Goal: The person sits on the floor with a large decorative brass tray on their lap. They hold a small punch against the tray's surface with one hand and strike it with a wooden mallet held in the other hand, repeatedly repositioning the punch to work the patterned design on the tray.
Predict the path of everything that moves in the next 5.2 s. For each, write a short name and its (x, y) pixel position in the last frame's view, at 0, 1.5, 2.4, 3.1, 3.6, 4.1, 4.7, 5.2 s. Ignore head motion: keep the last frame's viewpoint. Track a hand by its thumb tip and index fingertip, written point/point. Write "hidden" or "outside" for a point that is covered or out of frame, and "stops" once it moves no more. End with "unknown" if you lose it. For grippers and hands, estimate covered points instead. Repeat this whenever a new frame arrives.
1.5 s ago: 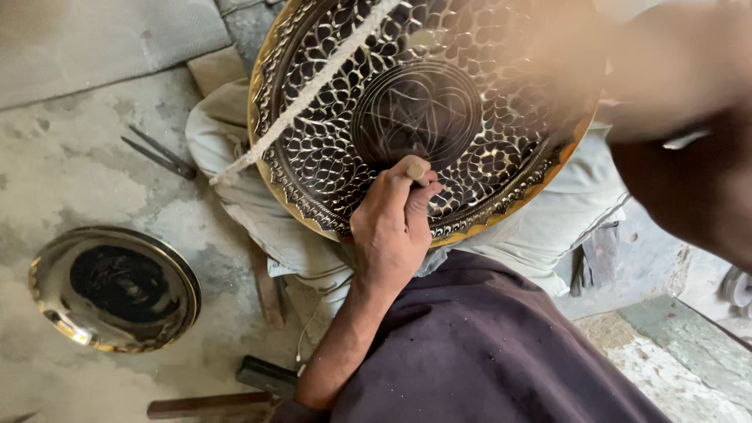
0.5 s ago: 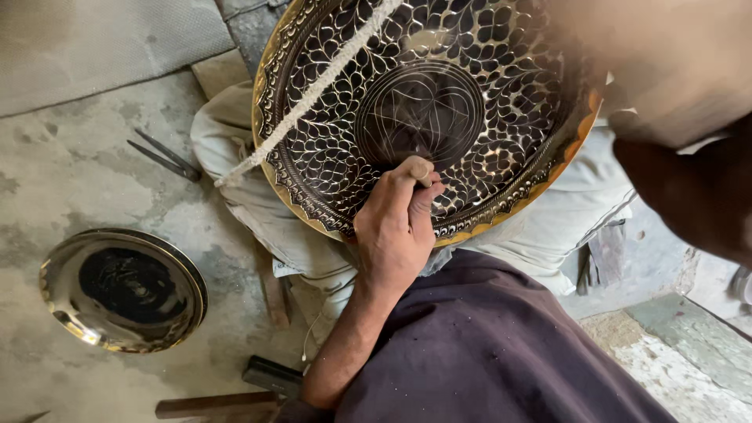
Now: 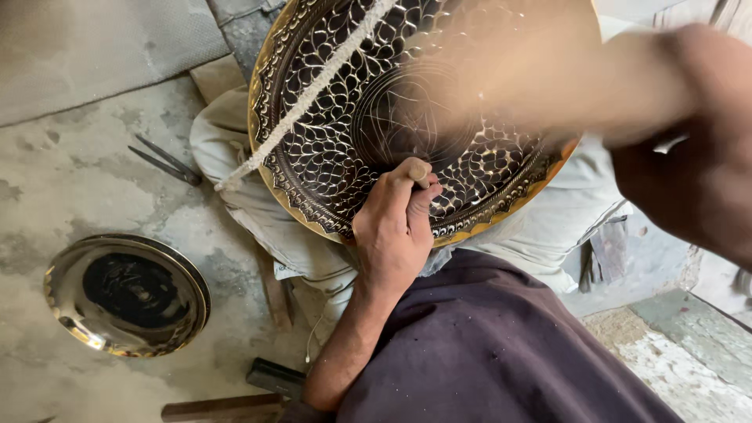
large engraved brass tray: (423, 102) (423, 102) (423, 102) (423, 102) (423, 102) (423, 102) (419, 81) (438, 81)
flat wooden mallet: (552, 82) (551, 92) (502, 152) (621, 121) (598, 98) (597, 88) (646, 139) (704, 189)
small engraving punch: (419, 175) (417, 173) hidden (210, 160) (258, 220) (292, 208) (488, 138) (542, 175)
left hand: (431, 183)/(422, 170) (432, 186)/(422, 168) (425, 191)/(419, 182) (274, 145)/(243, 161) (278, 215)/(262, 222) (315, 205)/(301, 205) (480, 160)/(494, 123) (502, 176)/(534, 161)
right hand: (644, 119)/(603, 60) (641, 144)/(603, 95) (621, 154)/(580, 90) (582, 169)/(591, 150) (570, 143)/(574, 118) (568, 125)/(575, 94) (601, 178)/(620, 140) (619, 226)/(649, 205)

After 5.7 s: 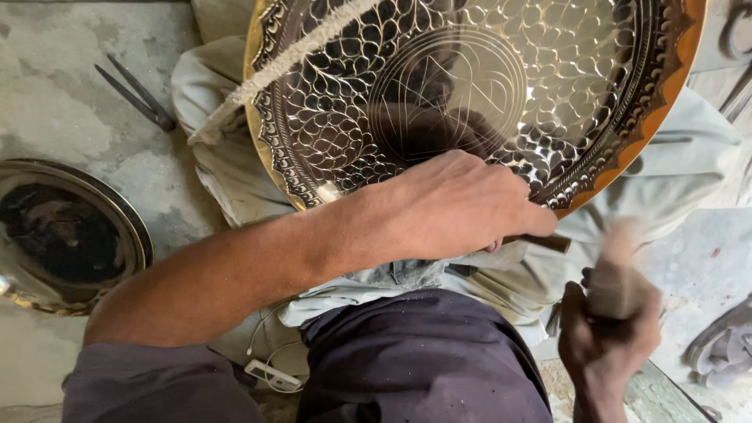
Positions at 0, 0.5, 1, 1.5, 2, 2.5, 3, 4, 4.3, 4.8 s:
flat wooden mallet: (616, 273) (631, 272) (610, 257) (708, 257) (569, 162) (493, 156) (504, 153) (490, 171) (488, 164) (488, 183)
small engraving punch: (545, 241) (547, 231) (539, 219) (350, 212) (399, 201) (403, 204) (384, 210) (403, 206) (409, 204) (406, 185)
left hand: (519, 228)/(535, 227) (515, 224)/(540, 214) (505, 215)/(522, 201) (388, 220)/(360, 195) (433, 207)/(411, 204) (434, 210)/(410, 200) (415, 212)/(394, 205) (427, 212)/(402, 191) stops
right hand: (571, 284)/(613, 277) (580, 282)/(623, 273) (606, 282)/(634, 266) (648, 284)/(655, 271) (680, 196)/(670, 125) (586, 148)/(528, 80) (656, 153)/(594, 92) (629, 155)/(575, 96) (632, 179)/(591, 97) (614, 192)/(565, 120)

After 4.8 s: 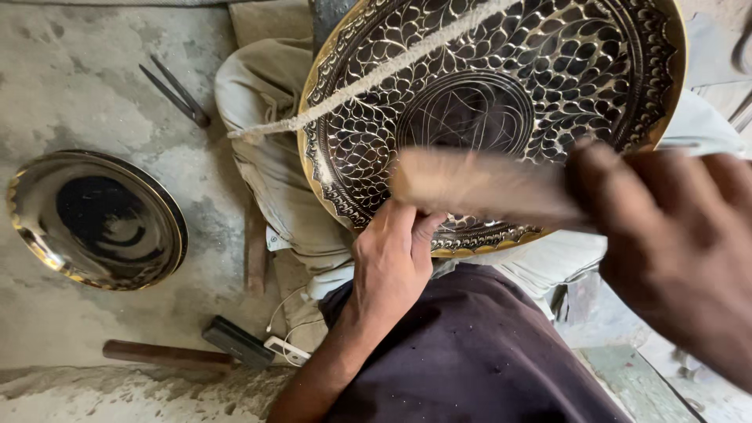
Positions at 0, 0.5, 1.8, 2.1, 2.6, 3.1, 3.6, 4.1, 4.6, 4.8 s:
large engraved brass tray: (486, 108) (486, 108) (486, 108) (486, 108) (486, 108) (486, 108) (451, 111) (468, 117) stops
flat wooden mallet: (499, 188) (683, 101) (458, 131) (463, 115) (674, 120) (590, 158) (590, 156) (593, 158) (599, 169) (659, 149)
small engraving punch: (423, 186) (422, 167) (418, 160) (415, 147) (224, 220) (231, 238) (271, 89) (279, 189) (377, 153) (399, 156)
left hand: (437, 214)/(421, 193) (434, 179)/(424, 157) (435, 165)/(420, 150) (431, 159)/(417, 137) (255, 227)/(242, 220) (243, 234)/(238, 238) (293, 107)/(289, 107) (286, 202)/(278, 177) (399, 173)/(385, 149) (420, 172)/(407, 145)
right hand: (614, 202)/(573, 137) (601, 198)/(633, 163) (572, 165)/(589, 140) (552, 172)/(585, 145) (601, 201)/(632, 193) (554, 197)/(572, 185) (550, 193)/(566, 180) (553, 197)/(567, 186) (552, 209)/(573, 198) (581, 210)/(630, 187)

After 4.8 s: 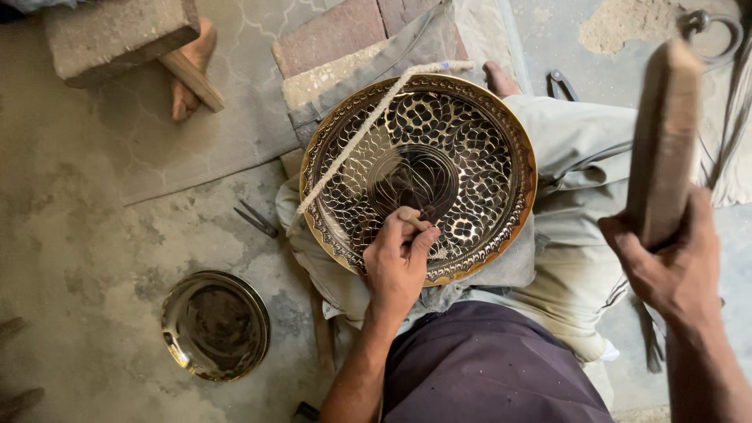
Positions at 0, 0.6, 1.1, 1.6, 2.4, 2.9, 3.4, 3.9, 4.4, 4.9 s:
flat wooden mallet: (662, 150) (489, 153) (480, 175) (522, 176) (576, 225) (708, 213) (546, 166) (504, 170) (503, 206) (511, 199)
small engraving punch: (415, 221) (422, 225) (424, 226) (411, 234) (285, 306) (424, 233) (446, 235) (441, 233) (444, 242) (443, 236)
left hand: (435, 229)/(420, 211) (444, 231)/(431, 227) (445, 234)/(432, 231) (425, 240)/(414, 231) (314, 299)/(284, 295) (445, 246)/(428, 228) (463, 242)/(448, 234) stops
right hand: (611, 227)/(658, 193) (577, 186)/(532, 124) (585, 192)/(530, 131) (615, 213)/(575, 168) (484, 221)/(505, 187) (651, 243)/(675, 201) (646, 176)/(592, 130) (604, 176)/(545, 160) (596, 203)/(537, 155) (619, 203)/(558, 153)

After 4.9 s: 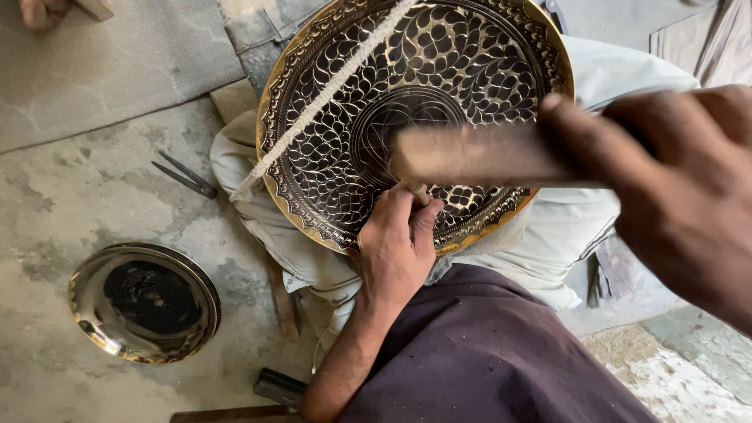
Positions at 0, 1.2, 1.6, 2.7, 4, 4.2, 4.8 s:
flat wooden mallet: (505, 155) (494, 107) (495, 126) (465, 127) (489, 90) (479, 162) (497, 96)
small engraving punch: (419, 194) (418, 194) (424, 195) (418, 199) (417, 202) (422, 210) (421, 200)
left hand: (439, 202)/(422, 189) (443, 206)/(422, 201) stops
right hand: (621, 162)/(570, 103) (595, 144)/(537, 81) (610, 155)/(554, 105) (575, 158)/(540, 88) (568, 153)/(556, 77) (577, 163)/(551, 85) (587, 151)/(552, 80)

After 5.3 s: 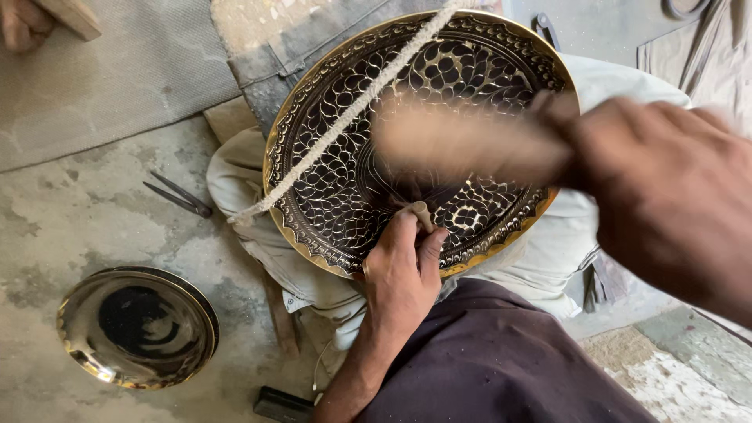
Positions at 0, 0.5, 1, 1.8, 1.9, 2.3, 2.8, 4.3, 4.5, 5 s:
flat wooden mallet: (482, 141) (487, 173) (547, 94) (483, 194) (505, 193) (499, 197) (511, 201) (517, 152) (527, 159) (567, 118)
small engraving punch: (423, 216) (427, 218) (427, 219) (432, 224) (432, 225) (433, 229) (434, 226) (434, 210) (439, 208) (446, 205)
left hand: (445, 229)/(426, 216) (444, 232)/(428, 222) (454, 229)/(433, 224) (451, 232)/(433, 229) (451, 232)/(433, 231) (452, 230)/(434, 229) (448, 232)/(433, 225) (449, 229)/(432, 205) (452, 229)/(435, 202) (459, 229)/(442, 196)
right hand: (594, 159)/(547, 110) (594, 180)/(570, 137) (592, 171)/(572, 92) (591, 195)/(560, 138) (589, 198)/(562, 139) (604, 201)/(568, 144) (619, 210)/(580, 155) (623, 156)/(573, 97) (626, 164)/(587, 107) (639, 167)/(598, 112)

